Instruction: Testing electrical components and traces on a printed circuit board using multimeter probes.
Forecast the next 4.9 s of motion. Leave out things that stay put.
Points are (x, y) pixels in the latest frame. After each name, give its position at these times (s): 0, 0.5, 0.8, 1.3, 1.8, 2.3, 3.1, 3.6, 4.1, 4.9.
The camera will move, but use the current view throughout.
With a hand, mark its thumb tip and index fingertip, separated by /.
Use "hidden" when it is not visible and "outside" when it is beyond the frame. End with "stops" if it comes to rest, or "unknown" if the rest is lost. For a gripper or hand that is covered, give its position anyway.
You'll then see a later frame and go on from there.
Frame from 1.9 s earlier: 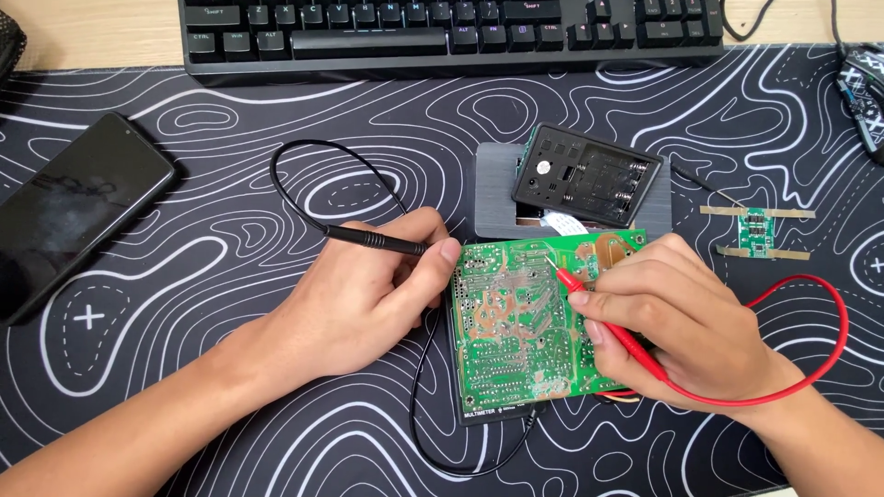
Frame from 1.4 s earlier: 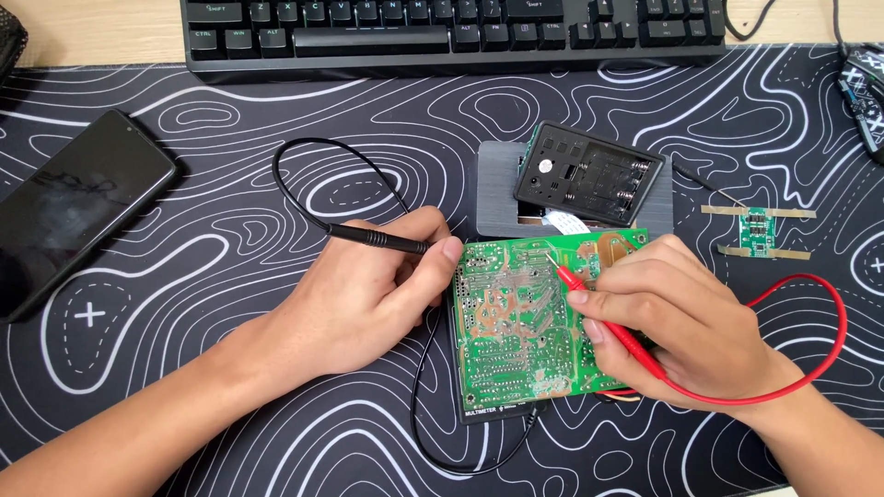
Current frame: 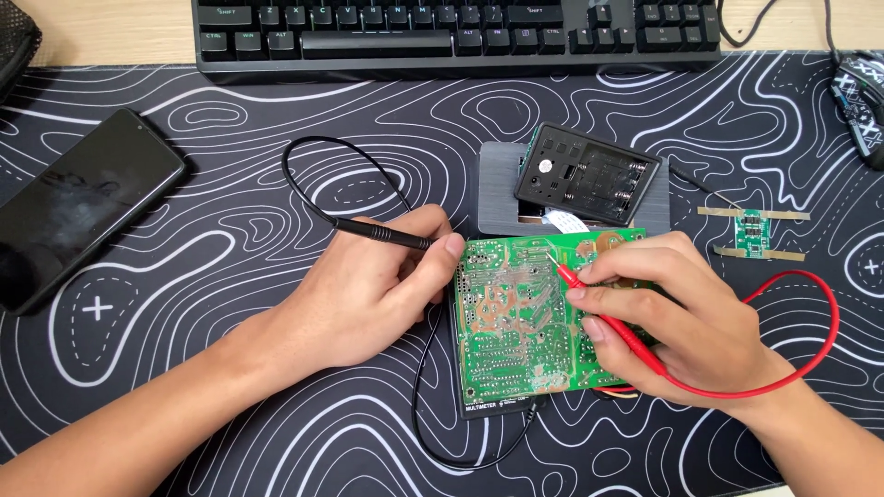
red multimeter probe: (610, 319) (610, 319) (614, 327) (613, 324) (611, 323) (617, 330) (617, 328) (620, 333) (616, 336) (619, 344)
right hand: (592, 314)/(574, 299) (592, 318)/(576, 303) (597, 317)/(580, 310) (590, 311)/(577, 307) (589, 309)/(575, 306) (600, 318)/(583, 318) (596, 313)/(579, 315) (599, 316)/(581, 319) (594, 317)/(576, 321) (596, 330)/(578, 330)

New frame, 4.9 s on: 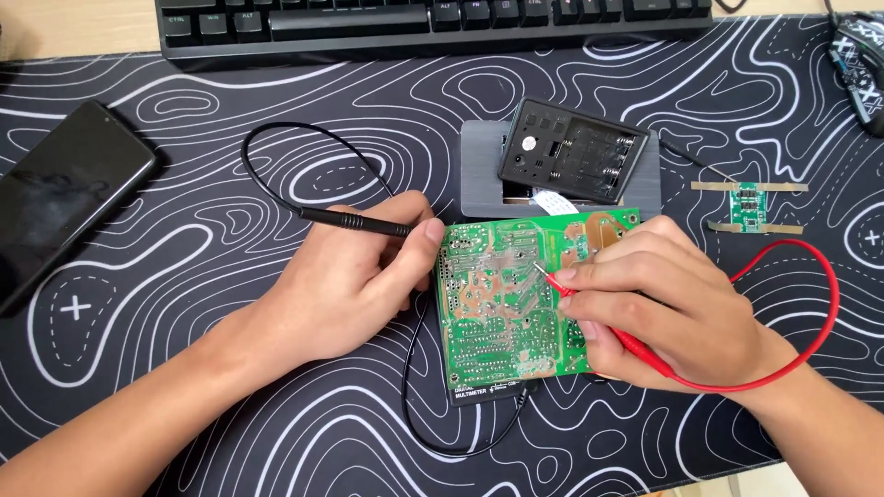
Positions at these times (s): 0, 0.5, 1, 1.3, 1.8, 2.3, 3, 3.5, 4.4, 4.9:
red multimeter probe: (609, 326) (610, 336) (600, 329) (594, 338) (595, 339) (605, 349) (603, 341) (600, 338) (608, 331) (597, 343)
right hand: (585, 313)/(567, 313) (584, 332)/(567, 317) (570, 312)/(566, 305) (573, 312)/(557, 306) (574, 312)/(559, 303) (585, 319)/(570, 321) (584, 304)/(566, 311) (580, 313)/(562, 313) (579, 328)/(561, 308) (568, 321)/(557, 307)

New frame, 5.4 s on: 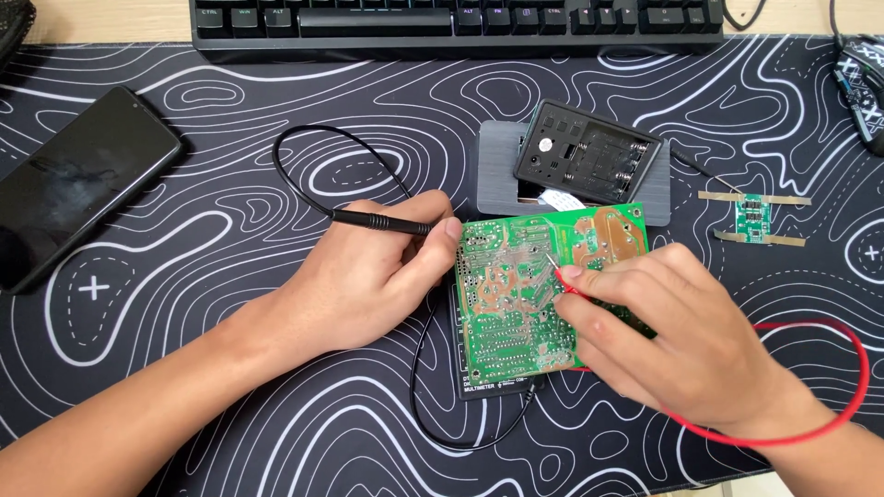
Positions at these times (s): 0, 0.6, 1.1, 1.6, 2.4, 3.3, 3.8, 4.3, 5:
red multimeter probe: (606, 338) (602, 347) (602, 339) (612, 325) (616, 318) (610, 332) (608, 336) (612, 320) (615, 320)
right hand: (578, 322)/(565, 301) (579, 316)/(562, 303) (587, 312)/(559, 295) (589, 304)/(569, 292) (584, 310)/(569, 287) (577, 293)/(563, 284) (582, 290)/(564, 287) (587, 297)/(570, 286) (589, 310)/(569, 291)

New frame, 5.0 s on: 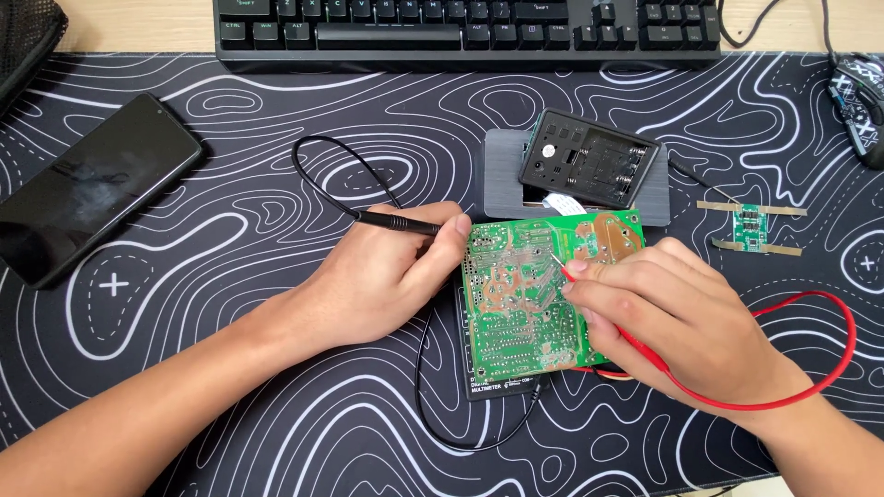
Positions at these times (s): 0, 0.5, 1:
red multimeter probe: (613, 323) (625, 306) (610, 329)

